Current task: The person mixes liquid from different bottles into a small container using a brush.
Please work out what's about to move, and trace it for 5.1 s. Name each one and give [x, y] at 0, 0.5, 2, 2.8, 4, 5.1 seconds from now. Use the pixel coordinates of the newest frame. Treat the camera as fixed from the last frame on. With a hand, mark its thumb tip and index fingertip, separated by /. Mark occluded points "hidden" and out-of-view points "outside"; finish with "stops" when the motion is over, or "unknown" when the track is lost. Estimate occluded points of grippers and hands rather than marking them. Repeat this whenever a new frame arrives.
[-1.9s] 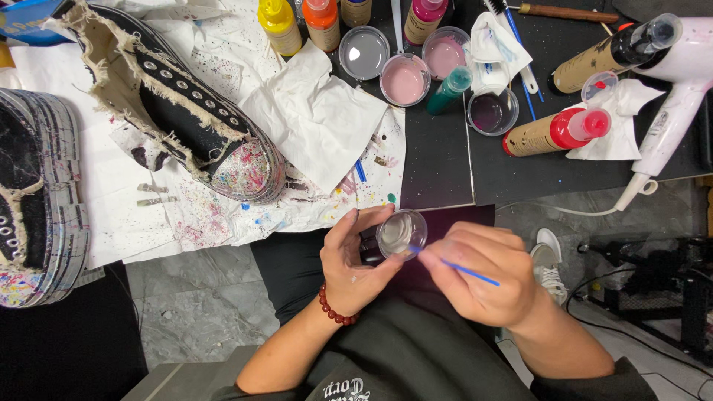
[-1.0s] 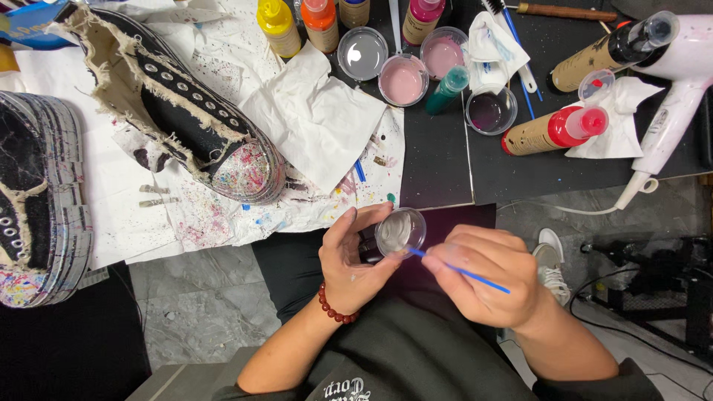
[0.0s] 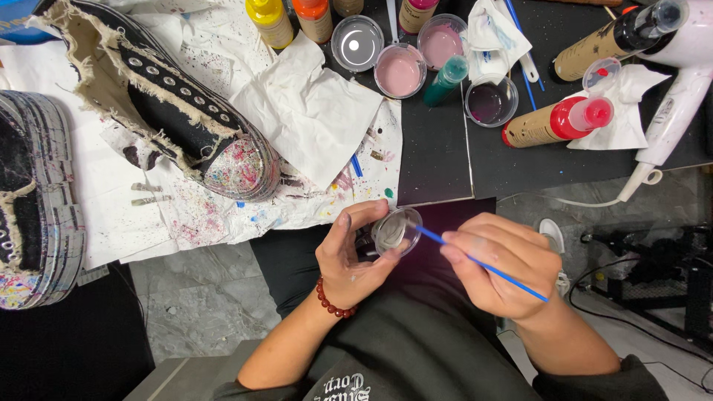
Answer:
small clear plastic mixing cup: [397, 232] [393, 235] [393, 237] [384, 240] [380, 232] [392, 226]
thin blue paintbrush: [474, 260] [461, 280] [437, 270] [381, 314] [426, 364] [490, 313]
left hand: [399, 245]/[343, 215] [402, 248]/[379, 199] [408, 263]/[394, 207] [403, 259]/[386, 210] [394, 240]/[381, 207] [409, 244]/[389, 194]
right hand: [439, 244]/[446, 240] [430, 262]/[438, 250] [424, 246]/[436, 246] [416, 251]/[423, 250] [423, 252]/[430, 246] [445, 228]/[447, 228]

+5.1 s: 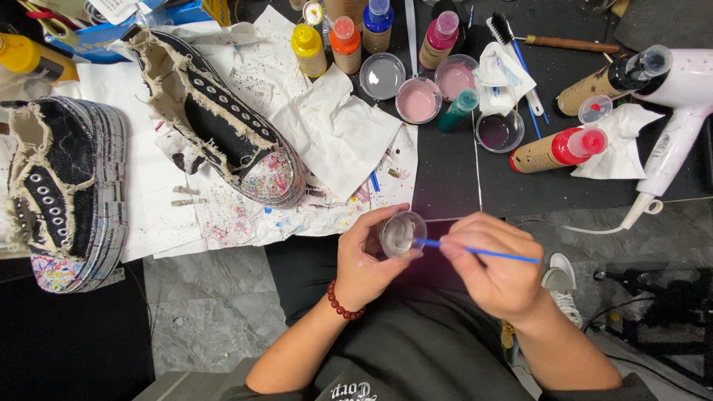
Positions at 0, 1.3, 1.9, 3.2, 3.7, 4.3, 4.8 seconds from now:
small clear plastic mixing cup: [402, 234] [456, 179] stops
thin blue paintbrush: [471, 250] [570, 187] [527, 177] [516, 204] [516, 204] hidden hidden
green paint bottle with flip cap: [458, 110] [458, 110] [451, 104] [425, 229] [530, 182] [493, 178] [487, 174]
left hand: [418, 256]/[401, 209] [452, 153]/[437, 90] [460, 119]/[467, 69] [408, 191]/[445, 214] [377, 233]/[373, 237] [368, 249]/[365, 246] [375, 248]/[371, 246]
right hand: [450, 237]/[452, 237] [500, 177]/[495, 180] [484, 179]/[476, 163] [424, 246]/[437, 195] [558, 194]/[543, 168] [513, 181]/[498, 165] [507, 177]/[486, 161]

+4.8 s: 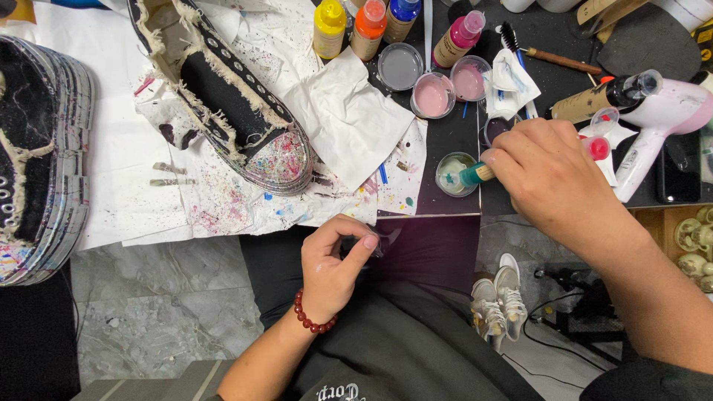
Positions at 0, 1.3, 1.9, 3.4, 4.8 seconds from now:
green paint bottle with flip cap: [482, 172] [481, 175] [476, 175] [476, 175] [529, 202]
left hand: [373, 240]/[368, 238] [378, 241]/[371, 241] [379, 242]/[373, 242] [379, 243]/[374, 242] [411, 246]/[405, 240]
right hand: [507, 175]/[490, 159] [505, 173]/[492, 168] [499, 179]/[488, 167] [504, 175]/[496, 169] [512, 216]/[527, 187]

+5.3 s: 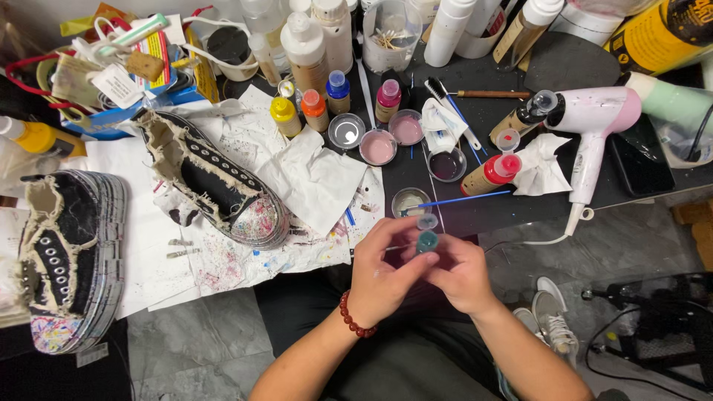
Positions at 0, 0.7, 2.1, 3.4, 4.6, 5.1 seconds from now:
green paint bottle with flip cap: [428, 245] [468, 81] [487, 100] stops
yellow paint bottle with flip cap: [285, 117] [285, 117] [281, 126] [418, 204] [456, 186] [520, 228]
left hand: [433, 256]/[422, 222] [485, 76]/[483, 49] [301, 136]/[276, 118] [371, 281]/[370, 273] [375, 276]/[373, 265] [383, 275]/[380, 263]
right hand: [419, 266]/[417, 240] [494, 226]/[498, 215] [467, 245]/[478, 233] [431, 203]/[415, 190] [450, 211]/[447, 167] [511, 237]/[550, 210]

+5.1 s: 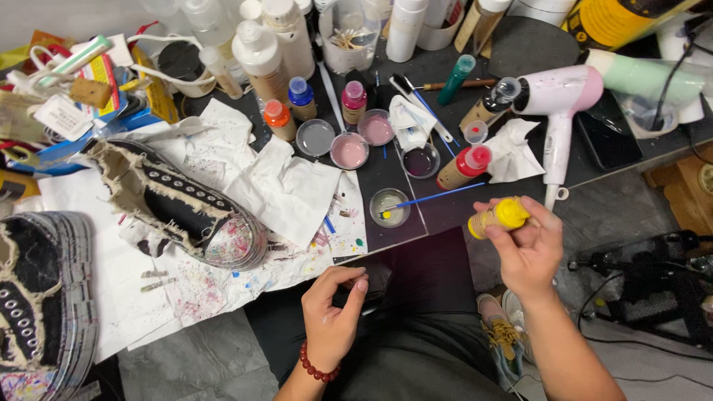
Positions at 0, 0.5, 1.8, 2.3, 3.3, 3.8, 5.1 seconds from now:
small clear plastic mixing cup: [390, 208] [390, 208] [393, 262] [390, 267] [389, 268] [388, 269] [384, 273]
thin blue paintbrush: [433, 196] [433, 196] [452, 270] [445, 278] [437, 288] [444, 276] [444, 282]
yellow paint bottle with flip cap: [496, 218] [512, 172] [499, 155] stops
left hand: [365, 280]/[361, 269] [387, 257]/[374, 231] [400, 278]/[358, 236] [398, 283]/[350, 243] [396, 286]/[349, 245] [397, 287]/[349, 246] [393, 290]/[345, 252]
right hand: [489, 228]/[522, 198] [493, 180]/[530, 156] [435, 263]/[436, 256] [428, 272]/[431, 265] [419, 282]/[414, 272] [421, 269]/[421, 259] [421, 272]/[421, 263]

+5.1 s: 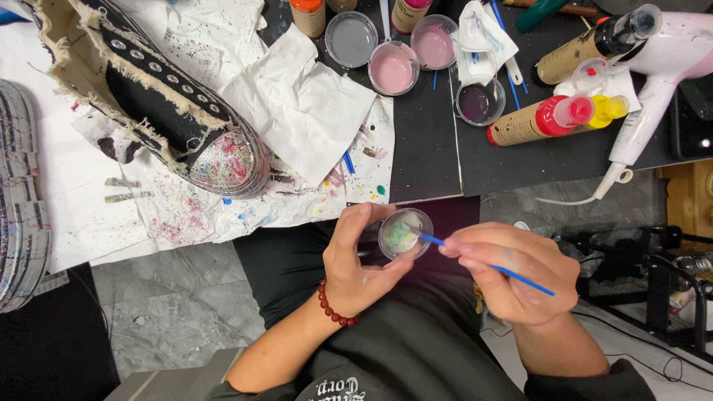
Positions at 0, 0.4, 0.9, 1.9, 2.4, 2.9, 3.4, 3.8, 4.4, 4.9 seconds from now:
small clear plastic mixing cup: [405, 234] [405, 233] [401, 234] [376, 251] [381, 248] stops
thin blue paintbrush: [482, 263] [475, 258] [461, 265] [443, 275] [446, 275] [444, 283] [444, 271] [446, 265] [443, 277] [449, 283]
left hand: [409, 252]/[367, 206] [407, 252]/[364, 201] [404, 244]/[388, 208] [405, 248]/[371, 226] [401, 242]/[380, 217] [400, 242]/[378, 219] [401, 243]/[377, 221] [402, 243]/[376, 220] [404, 249]/[383, 219] [404, 259]/[392, 224]
right hand: [459, 248]/[465, 240] [451, 251]/[458, 240] [442, 259]/[446, 250] [422, 263]/[431, 253] [424, 263]/[434, 260] [422, 279]/[430, 273] [427, 270]/[433, 265] [425, 271]/[432, 266] [428, 276]/[430, 273] [431, 282]/[432, 278]

